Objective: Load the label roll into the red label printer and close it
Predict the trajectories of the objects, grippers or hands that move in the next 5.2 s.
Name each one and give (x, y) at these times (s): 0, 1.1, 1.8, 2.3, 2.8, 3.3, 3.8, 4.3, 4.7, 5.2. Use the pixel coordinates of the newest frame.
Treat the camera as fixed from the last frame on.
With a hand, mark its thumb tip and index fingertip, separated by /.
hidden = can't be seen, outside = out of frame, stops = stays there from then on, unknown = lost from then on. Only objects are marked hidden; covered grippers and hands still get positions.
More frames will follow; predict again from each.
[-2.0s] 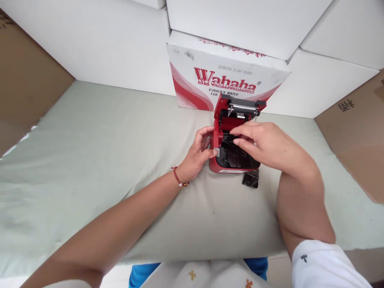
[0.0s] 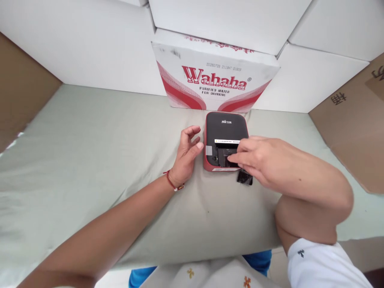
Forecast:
black label roll: hidden (225, 137) (232, 128) (273, 159) (262, 178) stops
black label roll: (245, 177) (245, 177) (245, 177) (245, 177) (245, 177) (233, 135) (222, 135) stops
left hand: (201, 143)/(198, 130) (210, 147)/(205, 129) (210, 146)/(206, 130) (210, 146)/(206, 130) (210, 146)/(207, 131) (209, 146)/(206, 131) (207, 147)/(204, 131) (207, 147)/(202, 131) (207, 150)/(201, 125) (204, 152)/(217, 140)
right hand: (241, 164)/(231, 168) (228, 138)/(224, 134) (236, 134)/(232, 129) (272, 149)/(273, 146) (255, 154)/(250, 147) (240, 143)/(232, 134) (231, 134)/(225, 123) (246, 112)/(243, 91) (252, 134)/(236, 130) (256, 143)/(233, 144)

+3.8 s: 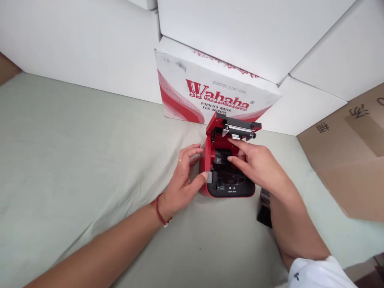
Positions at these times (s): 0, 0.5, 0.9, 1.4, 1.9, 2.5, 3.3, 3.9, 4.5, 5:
black label roll: (265, 198) (265, 198) (265, 198) (265, 198) (265, 198) (265, 198) (265, 198) (265, 198) (265, 198) (271, 179)
black label roll: (223, 158) (223, 156) (223, 156) (223, 156) (223, 156) (223, 156) (223, 156) (223, 156) (273, 144) (259, 163)
left hand: (207, 171)/(205, 151) (207, 171)/(201, 151) (206, 175)/(203, 146) (204, 177)/(220, 165) (207, 172)/(221, 172) (206, 172)/(209, 149) (210, 174)/(207, 141) (212, 173)/(209, 146) (211, 171)/(207, 141) (211, 172)/(209, 142)
right hand: (233, 156)/(226, 143) (253, 139)/(252, 117) (258, 162)/(241, 156) (261, 172)/(236, 170) (261, 171)/(237, 171) (261, 186)/(233, 187) (260, 193)/(233, 188) (251, 170)/(232, 170) (301, 147)/(292, 144) (274, 180)/(272, 178)

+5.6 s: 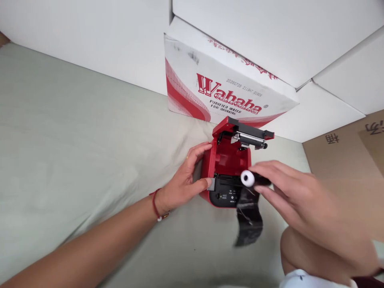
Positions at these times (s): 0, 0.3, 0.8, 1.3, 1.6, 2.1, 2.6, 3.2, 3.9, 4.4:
black label roll: (256, 180) (231, 161) (226, 160) (228, 158) hidden hidden hidden (229, 157) (288, 152) (268, 153)
left hand: (213, 179)/(213, 146) (213, 180)/(213, 146) (210, 180)/(211, 148) (213, 214)/(222, 184) (209, 201)/(217, 162) (205, 181)/(225, 170) (212, 179)/(209, 143) (213, 179)/(211, 149) (212, 176)/(211, 149) (211, 175)/(210, 149)
right hand: (271, 196)/(256, 182) (235, 163)/(225, 153) (232, 158)/(222, 150) (259, 151)/(258, 127) (265, 171)/(247, 167) (260, 172)/(241, 178) (263, 208)/(235, 193) (232, 159)/(225, 152) (287, 158)/(280, 150) (264, 170)/(261, 165)

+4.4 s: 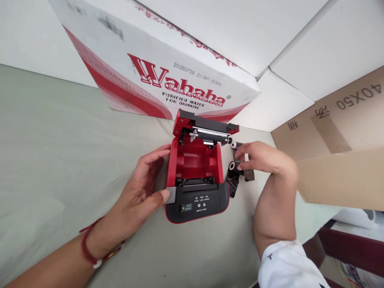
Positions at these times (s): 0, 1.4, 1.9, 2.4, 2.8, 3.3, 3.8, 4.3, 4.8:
black label roll: (236, 168) (203, 179) (197, 159) (188, 162) (188, 162) (188, 162) hidden hidden hidden
left hand: (173, 186)/(170, 153) (173, 187)/(173, 154) (173, 187)/(173, 154) (172, 188)/(173, 154) (175, 237)/(186, 201) (183, 216)/(199, 215) (184, 212)/(197, 216) (180, 219)/(196, 210) (177, 198)/(168, 148)
right hand: (239, 165)/(236, 160) (207, 177)/(200, 173) (201, 158)/(192, 151) (209, 203)/(195, 194) (217, 192)/(208, 208) (226, 149)/(223, 118) (224, 179)/(207, 177) (222, 182)/(203, 184) (213, 239)/(195, 242)

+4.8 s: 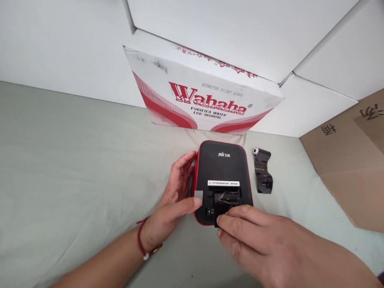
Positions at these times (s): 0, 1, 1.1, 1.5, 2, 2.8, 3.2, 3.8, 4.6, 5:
black label roll: (262, 154) (262, 154) (262, 154) (262, 154) (262, 154) (266, 166) (245, 177) (221, 160) hidden hidden
black label roll: hidden (221, 167) (223, 171) (267, 165) (253, 174) hidden hidden hidden hidden hidden
left hand: (203, 200)/(195, 155) (206, 192)/(200, 154) (206, 193)/(202, 155) (205, 191)/(201, 156) (205, 190)/(202, 156) (205, 190)/(201, 156) (205, 190)/(201, 157) (212, 239)/(222, 204) (214, 238)/(226, 224) (201, 207)/(212, 180)
right hand: (238, 246)/(220, 246) (225, 167)/(217, 162) (223, 173)/(216, 164) (264, 176)/(252, 163) (270, 155)/(266, 146) (267, 171)/(257, 164) (249, 184)/(234, 173) (225, 163)/(216, 154) (249, 185)/(231, 187) (254, 185)/(235, 194)

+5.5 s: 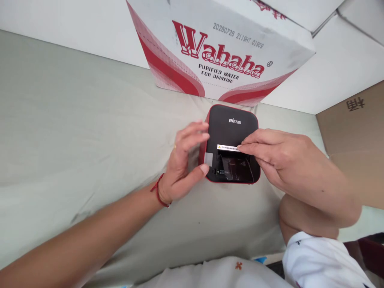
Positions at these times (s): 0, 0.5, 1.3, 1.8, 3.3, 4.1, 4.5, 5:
black label roll: hidden hidden (226, 138) (229, 139) (276, 169) stops
black label roll: hidden hidden hidden hidden (281, 138) (297, 178) (234, 135) (230, 127)
left hand: (207, 169)/(207, 134) (208, 158)/(200, 113) (211, 156)/(207, 123) (212, 156)/(208, 124) stops
right hand: (260, 150)/(238, 158) (253, 149)/(234, 152) (243, 135)/(230, 137) (233, 140)/(229, 135) (277, 144)/(279, 133) (275, 178)/(261, 163) (236, 138)/(229, 131) (233, 132)/(226, 121)

